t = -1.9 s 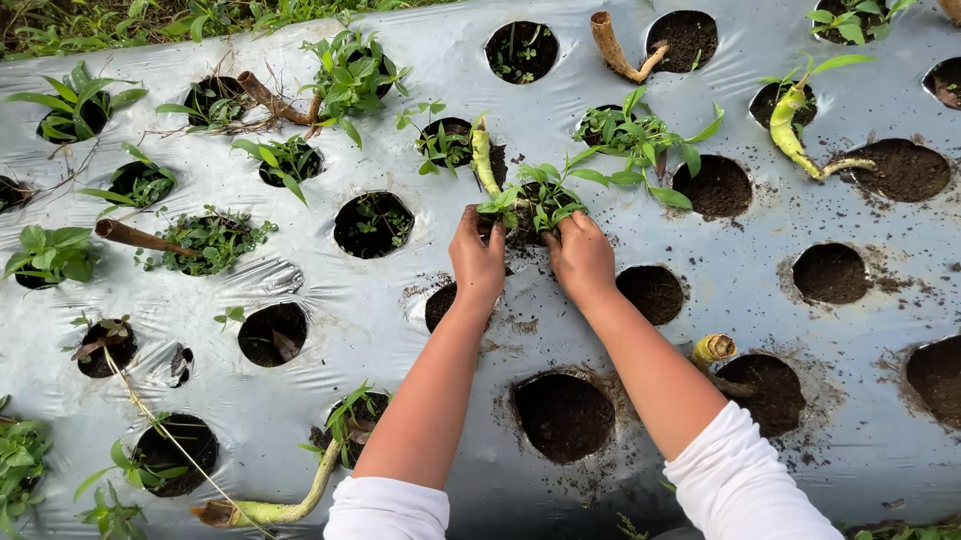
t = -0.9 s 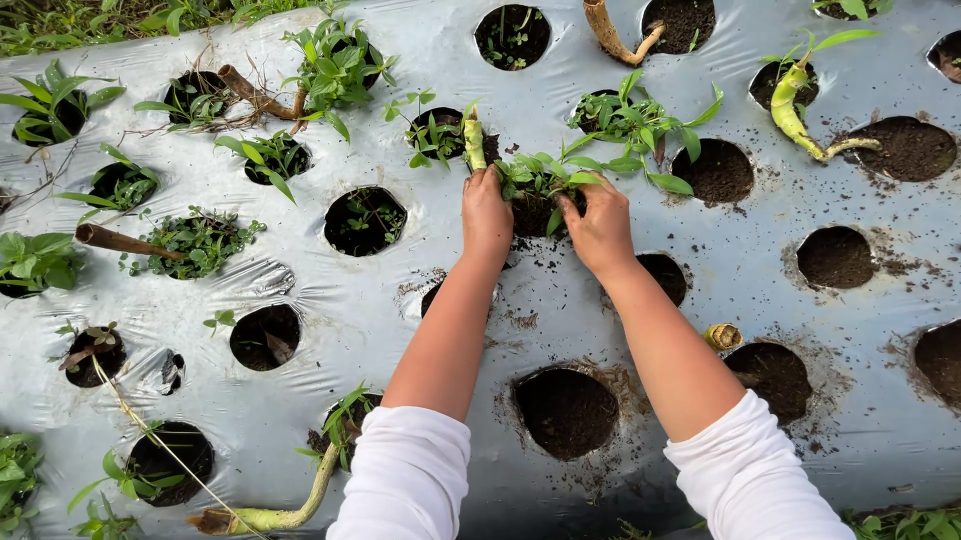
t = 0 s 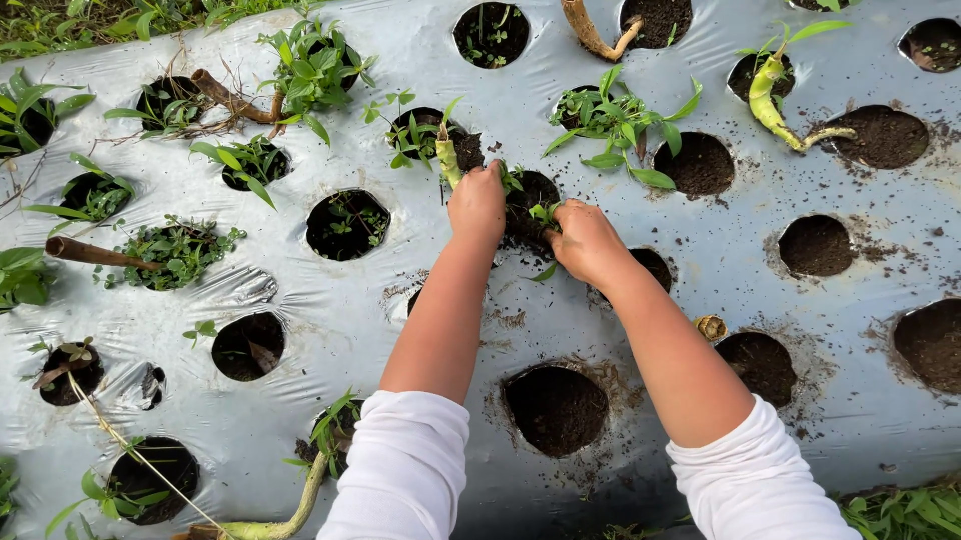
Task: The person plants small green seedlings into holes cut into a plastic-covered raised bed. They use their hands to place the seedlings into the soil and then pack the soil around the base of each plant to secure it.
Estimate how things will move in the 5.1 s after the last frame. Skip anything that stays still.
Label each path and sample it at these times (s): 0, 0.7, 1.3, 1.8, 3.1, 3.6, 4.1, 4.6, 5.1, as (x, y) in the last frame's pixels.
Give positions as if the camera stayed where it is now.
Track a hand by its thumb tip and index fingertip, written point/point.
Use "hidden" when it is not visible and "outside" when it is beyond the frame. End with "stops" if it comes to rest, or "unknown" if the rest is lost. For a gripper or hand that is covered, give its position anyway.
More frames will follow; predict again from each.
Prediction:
leafy green seedling clump with soil: (529, 210) (504, 193) (513, 193) (498, 188) (557, 196) (560, 202) (550, 216) (534, 211) (501, 229)
left hand: (488, 193)/(495, 176) (471, 199)/(451, 181) (492, 204)/(476, 198) (473, 205)/(466, 185) (510, 246)/(513, 224) (456, 250)/(447, 236) (473, 229)/(468, 219) (477, 239)/(473, 227) (470, 238)/(454, 226)
right hand: (548, 236)/(554, 227) (525, 216)/(529, 206) (525, 214)/(535, 218) (513, 201)/(519, 181) (560, 195)/(561, 195) (562, 199)/(573, 208) (552, 230)/(569, 243) (534, 218)/(539, 195) (538, 251)/(541, 227)

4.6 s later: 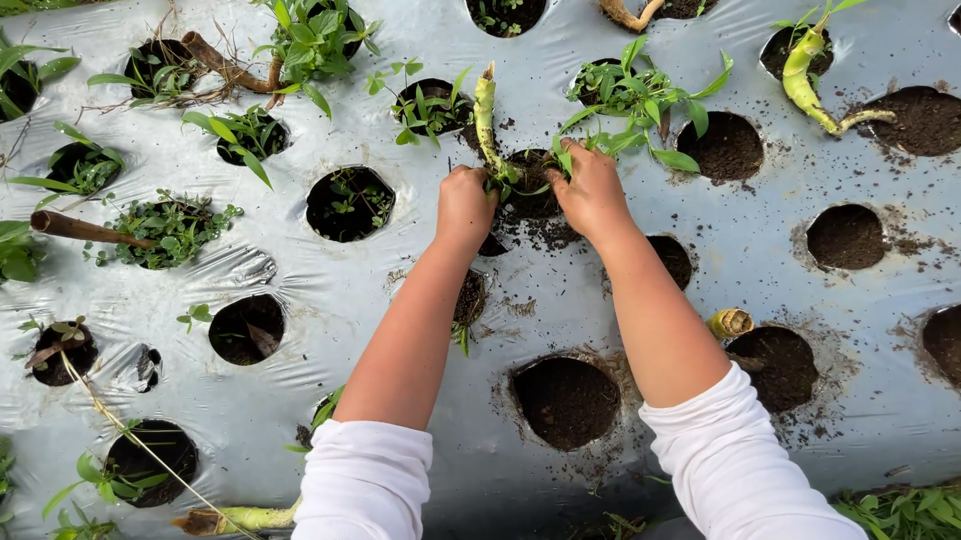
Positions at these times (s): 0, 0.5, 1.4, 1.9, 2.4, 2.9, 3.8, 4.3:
leafy green seedling clump with soil: (553, 165) (516, 183) (521, 173) (540, 168) (535, 178) (531, 201) (513, 195) (530, 191)
left hand: (489, 193)/(486, 179) (482, 191)/(466, 178) (485, 194)/(480, 170) (503, 188)/(505, 157) (508, 194)/(489, 166) (501, 210)/(480, 155) (488, 186)/(497, 174) (478, 195)/(482, 180)
right hand: (552, 172)/(559, 147) (555, 208)/(559, 182) (577, 193)/(551, 154) (582, 171)/(562, 152) (571, 180)/(566, 163) (550, 228)/(551, 154) (531, 210)/(518, 173) (556, 204)/(552, 180)

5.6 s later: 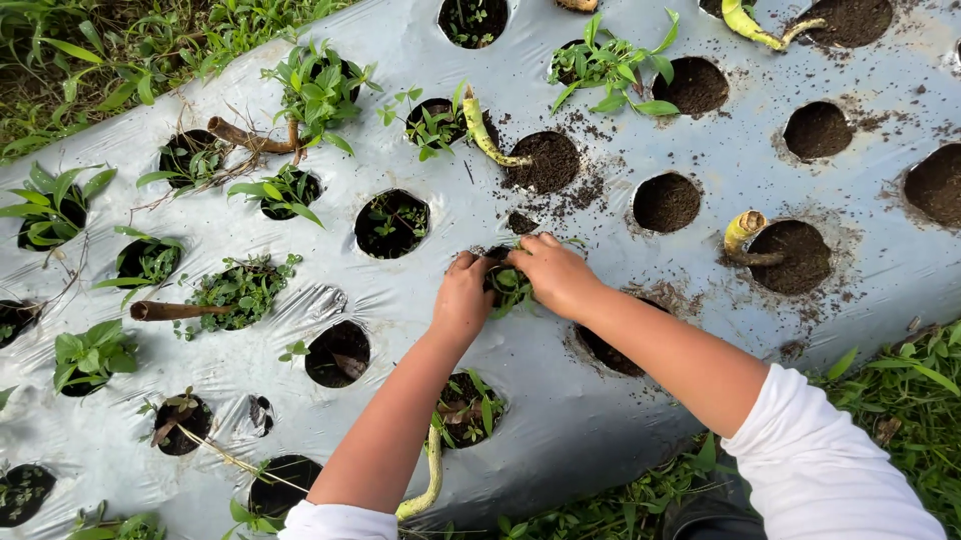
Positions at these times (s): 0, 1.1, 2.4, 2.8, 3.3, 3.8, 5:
leafy green seedling clump with soil: (508, 283) (592, 470) hidden hidden hidden hidden hidden
left hand: (487, 295)/(493, 266) (554, 464)/(568, 453) (509, 286)/(514, 265) (501, 227)/(496, 207) (470, 270)/(467, 253) (470, 283)/(477, 265) (462, 295)/(471, 279)
right hand: (542, 269)/(512, 255) (604, 447)/(602, 449) (601, 171)/(595, 157) (530, 152)/(521, 144) (488, 188)/(483, 176) (499, 231)/(489, 227) (497, 294)/(493, 273)

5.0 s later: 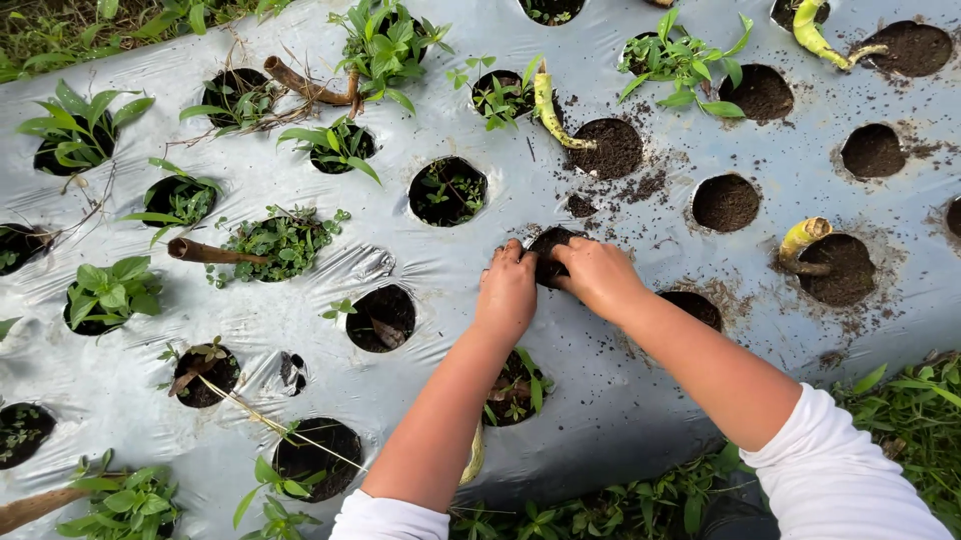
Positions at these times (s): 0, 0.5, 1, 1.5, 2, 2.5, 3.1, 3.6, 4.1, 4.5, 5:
small narrow-leaved green seedlings: (518, 382) (518, 382) (518, 382) (518, 382) (518, 382) (518, 382) (548, 373) (544, 369) (548, 365) (546, 359) (550, 356)
left hand: (522, 276)/(532, 262) (528, 279)/(532, 269) (520, 272)/(532, 257) (518, 293)/(522, 261) (523, 312)/(532, 281) (542, 312)/(550, 297) (547, 421)/(544, 389) (549, 402)/(547, 389) (531, 401)/(517, 376) (550, 386)/(551, 374) (552, 380)/(550, 362)
right hand: (564, 278)/(560, 257) (573, 251)/(565, 250) (573, 262)/(570, 261) (594, 296)/(584, 287) (591, 304)/(580, 290) (593, 320)/(583, 295) (599, 402)/(597, 359) (599, 375)/(592, 371) (606, 369)/(598, 343) (591, 368)/(586, 355) (597, 365)/(588, 349)

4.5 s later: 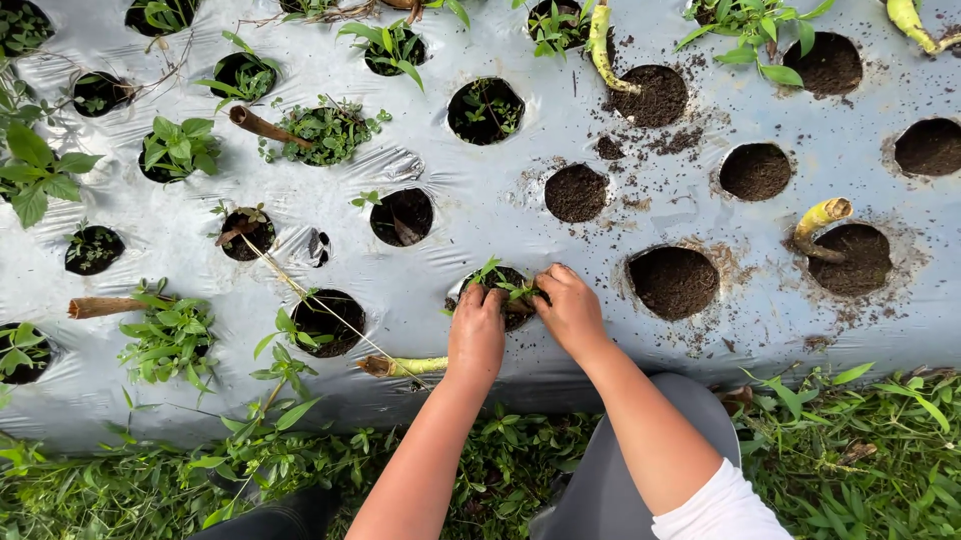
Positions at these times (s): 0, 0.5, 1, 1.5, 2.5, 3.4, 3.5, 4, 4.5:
dry brown leaf: (515, 306) (515, 306) (515, 306) (515, 306) (515, 306) (515, 306) (515, 306) (500, 306) (516, 425)
left hand: (496, 308)/(500, 297) (500, 303)/(503, 286) (495, 304)/(495, 289) (487, 325)/(487, 306) (490, 310)/(503, 287) (442, 310)/(446, 289) (438, 311)/(440, 291) (440, 330)/(448, 303) (451, 323)/(452, 313)
right hand: (536, 298)/(535, 286) (541, 297)/(539, 281) (542, 285)/(538, 276) (543, 305)/(540, 285) (526, 286)/(523, 279) (507, 312)/(512, 300) (507, 312)/(510, 295) (477, 318)/(479, 290) (491, 412)/(479, 392)

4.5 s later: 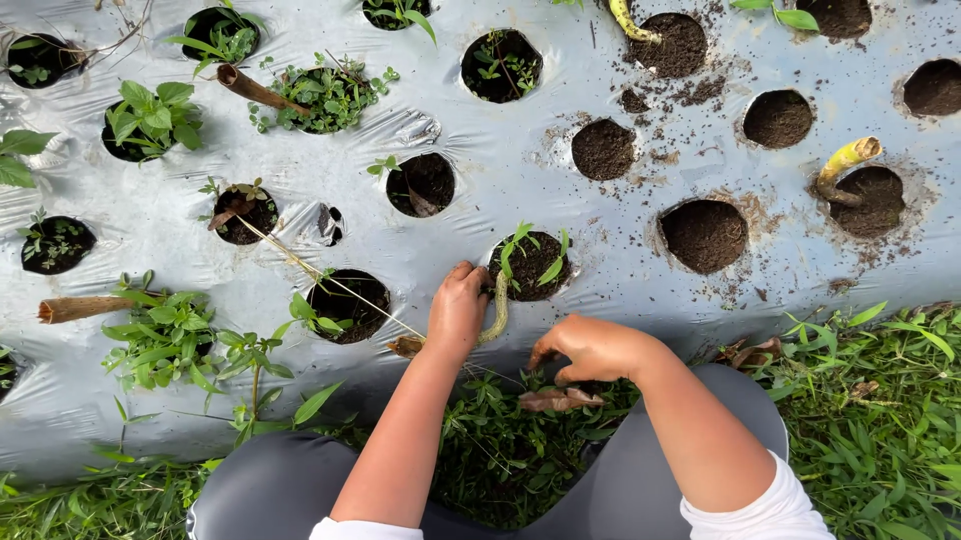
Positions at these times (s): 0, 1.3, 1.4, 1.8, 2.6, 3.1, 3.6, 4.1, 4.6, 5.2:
small narrow-leaved green seedlings: (529, 251) (529, 251) (515, 241) (516, 241) (510, 237) (505, 239) (518, 238) (462, 240) (521, 257) (552, 246)
dry brown leaf: (557, 399) (544, 427) stops
left hand: (485, 299)/(486, 289) (466, 293)/(466, 271) (465, 304)/(468, 278) (481, 301)/(480, 286) (489, 264)/(489, 242) (484, 271)/(483, 256) (498, 252)/(500, 236) (459, 256)/(454, 241) (496, 269)/(504, 256) (522, 274)/(532, 260)
right hand: (557, 382)/(537, 364) (509, 283)/(509, 274) (516, 282)/(517, 270) (543, 267)/(540, 247) (539, 264)/(540, 250) (521, 243)/(527, 234) (550, 242)/(546, 221) (518, 267)/(512, 256) (571, 241)/(564, 229) (566, 255)/(567, 242)

